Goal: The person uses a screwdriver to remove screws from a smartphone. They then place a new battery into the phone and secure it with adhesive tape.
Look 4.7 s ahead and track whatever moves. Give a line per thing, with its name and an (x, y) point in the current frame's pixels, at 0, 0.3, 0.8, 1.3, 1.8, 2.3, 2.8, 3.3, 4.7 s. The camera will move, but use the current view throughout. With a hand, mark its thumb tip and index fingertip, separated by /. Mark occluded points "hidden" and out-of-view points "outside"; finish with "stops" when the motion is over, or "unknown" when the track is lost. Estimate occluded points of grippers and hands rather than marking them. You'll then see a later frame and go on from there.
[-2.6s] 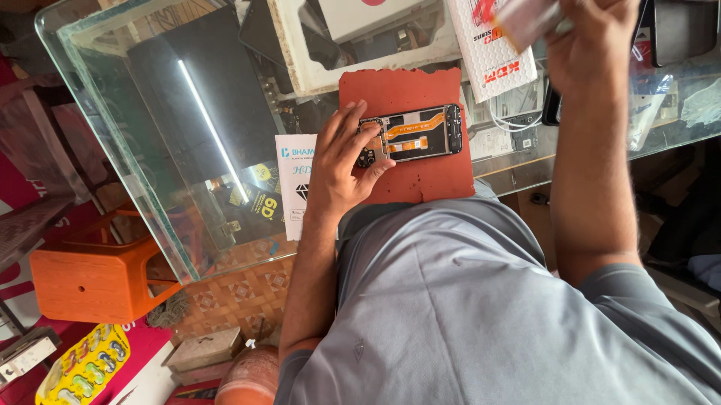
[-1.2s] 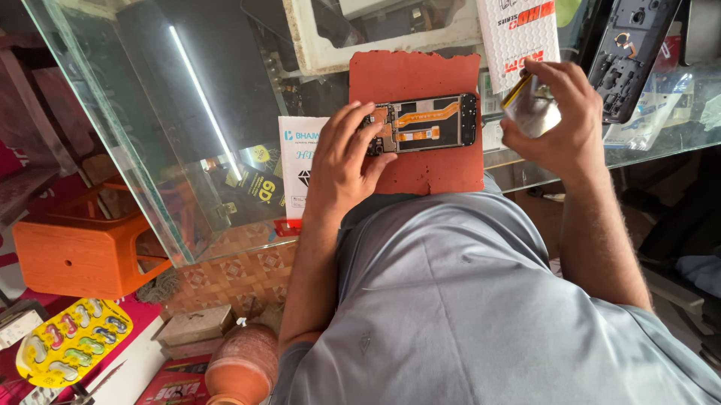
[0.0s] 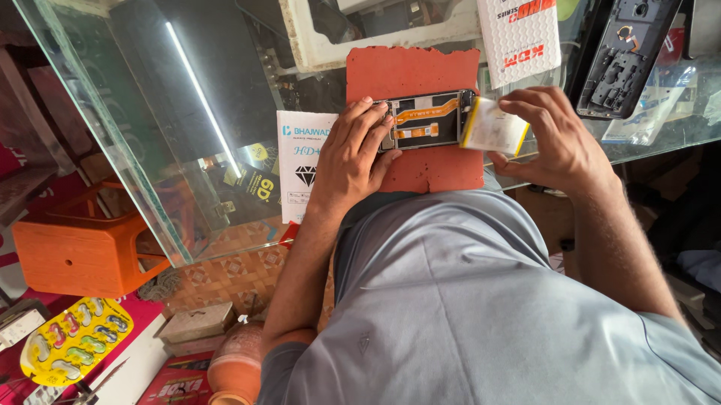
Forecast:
opened smartphone: (424, 120) (424, 120) (424, 123) (421, 124) (417, 124) (414, 125) (414, 124) (414, 124) (408, 123)
white battery with yellow edges: (495, 126) (472, 121) (455, 121) (443, 122) (430, 124) (425, 124) stops
left hand: (400, 149)/(390, 120) (396, 147)/(390, 120) (390, 140)/(391, 124) (389, 139)/(389, 124) (387, 139)/(387, 124) (392, 139)/(386, 124) (394, 139)/(385, 124) (400, 142)/(385, 125) (401, 140)/(384, 128)
right hand: (495, 154)/(507, 103) (478, 149)/(473, 108) (466, 151)/(454, 122) (456, 152)/(442, 125) (442, 155)/(429, 126) (436, 156)/(424, 126) (436, 155)/(425, 125) (431, 155)/(421, 126) (387, 115)/(397, 91)

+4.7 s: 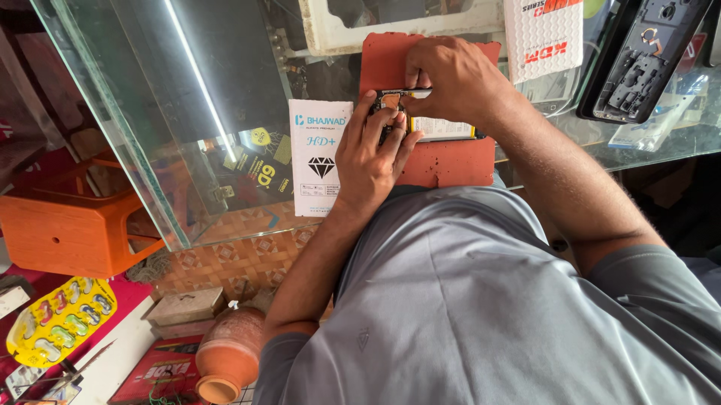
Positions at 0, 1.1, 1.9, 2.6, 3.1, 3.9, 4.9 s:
opened smartphone: (426, 116) (435, 103) (421, 141) (426, 142) stops
white battery with yellow edges: (442, 121) (446, 102) hidden hidden hidden hidden hidden
left hand: (418, 132)/(402, 119) (420, 142)/(382, 71) (419, 132)/(396, 114) (431, 131)/(412, 111) (431, 129)/(415, 110) (427, 126)/(418, 114) (428, 128)/(422, 121)
right hand: (404, 107)/(417, 82) (470, 115)/(452, 97) (456, 141)/(453, 140) (457, 143)/(459, 145) stops

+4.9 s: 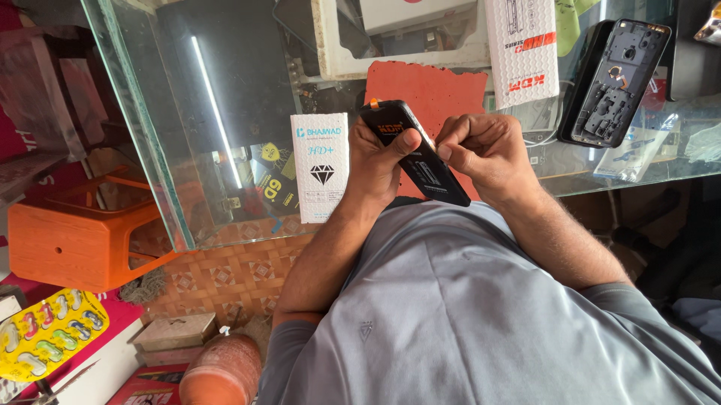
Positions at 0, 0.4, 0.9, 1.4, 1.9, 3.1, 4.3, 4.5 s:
opened smartphone: (416, 153) (417, 153) (417, 152) (418, 152) (412, 140) (451, 146) stops
left hand: (415, 136)/(411, 132) (415, 135)/(412, 132) (416, 133)/(412, 130) (415, 134)/(411, 130) (414, 126)/(402, 113) (423, 150)/(417, 115) (426, 139)/(413, 98) (427, 142)/(416, 111)
right hand: (443, 152)/(445, 155) (443, 151)/(447, 155) (445, 151)/(448, 155) (444, 152)/(448, 155) (438, 162)/(445, 134) (464, 164)/(475, 146) (465, 166)/(475, 149) (468, 164)/(483, 149)

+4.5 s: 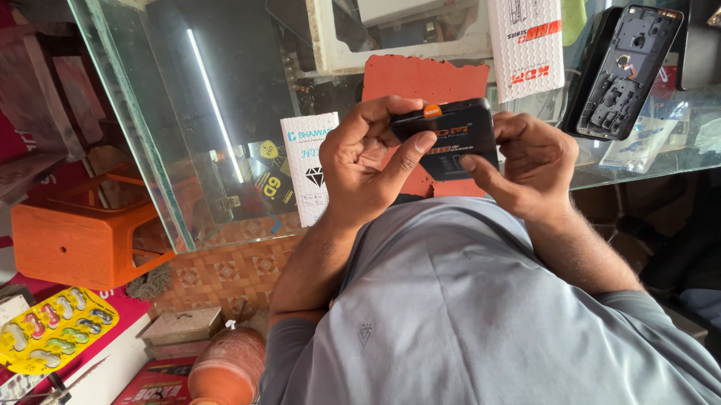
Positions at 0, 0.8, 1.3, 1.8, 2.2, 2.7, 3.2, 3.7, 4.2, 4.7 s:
opened smartphone: (448, 138) (435, 141) (440, 145) (446, 128) (450, 131) (447, 129) (449, 125) (443, 125) stops
black motherboard cover: (615, 105) (615, 105) (615, 105) (615, 105) (615, 105) (629, 111) (554, 110) (408, 129) (402, 124) (400, 128)
left hand: (424, 139)/(412, 106) (414, 117)/(400, 93) (393, 138)/(392, 106) (424, 161)/(429, 126) (433, 161)/(425, 131) (432, 163)/(426, 130) (439, 165)/(435, 130) (391, 129)/(389, 118) (388, 137)/(387, 135) (385, 152)/(385, 123)
right hand: (467, 160)/(483, 144) (455, 160)/(460, 140) (457, 159)/(468, 141) (442, 151)/(440, 138) (601, 114)/(635, 75) (621, 127)/(657, 99) (558, 130)/(563, 130) (427, 171)/(427, 127) (406, 159)/(401, 117) (406, 160)/(398, 126)

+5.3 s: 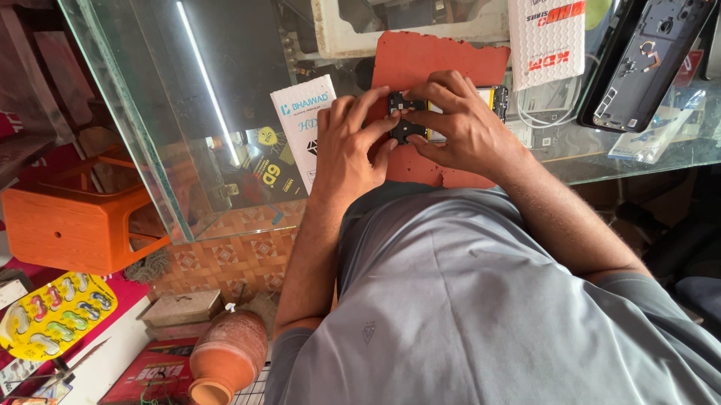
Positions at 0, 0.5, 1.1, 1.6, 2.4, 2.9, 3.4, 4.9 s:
opened smartphone: (447, 115) (445, 117) (456, 118) (464, 114) (471, 118) stops
black motherboard cover: (407, 117) (405, 120) (416, 122) (425, 122) (435, 126) (435, 126) hidden (366, 146)
small metal bracket: (650, 54) (650, 54) (650, 54) (650, 54) (650, 54) (650, 54) (650, 54) (634, 70)
left hand: (393, 144)/(394, 122) (396, 145)/(395, 122) (405, 151)/(400, 122) (421, 150)/(413, 124) (429, 158)/(427, 113) (427, 156)/(435, 114) (412, 111)/(412, 100) (355, 113)/(366, 113)
right hand: (417, 141)/(403, 115) (421, 142)/(410, 93) (432, 142)/(422, 99) (698, 96)/(713, 85) (642, 89)/(654, 69) (635, 87)/(642, 81) (640, 80)/(644, 76) (644, 75)/(640, 62)

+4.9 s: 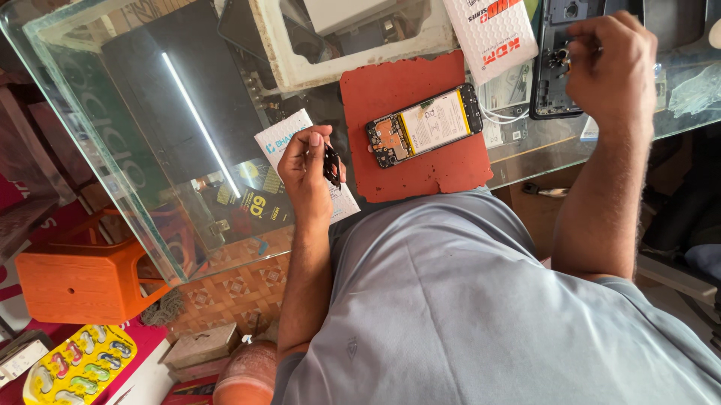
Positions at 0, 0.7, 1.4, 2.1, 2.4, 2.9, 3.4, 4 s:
small metal bracket: (561, 56) (562, 59) (571, 57) (569, 58) (572, 48) (570, 50) (575, 46) hidden
right hand: (584, 56)/(576, 45) (571, 71)/(579, 69) (577, 77)/(585, 76) (588, 68)/(597, 59) (589, 64)/(590, 61) (593, 55)/(597, 59) (569, 59)/(570, 50) (569, 54)/(585, 52)

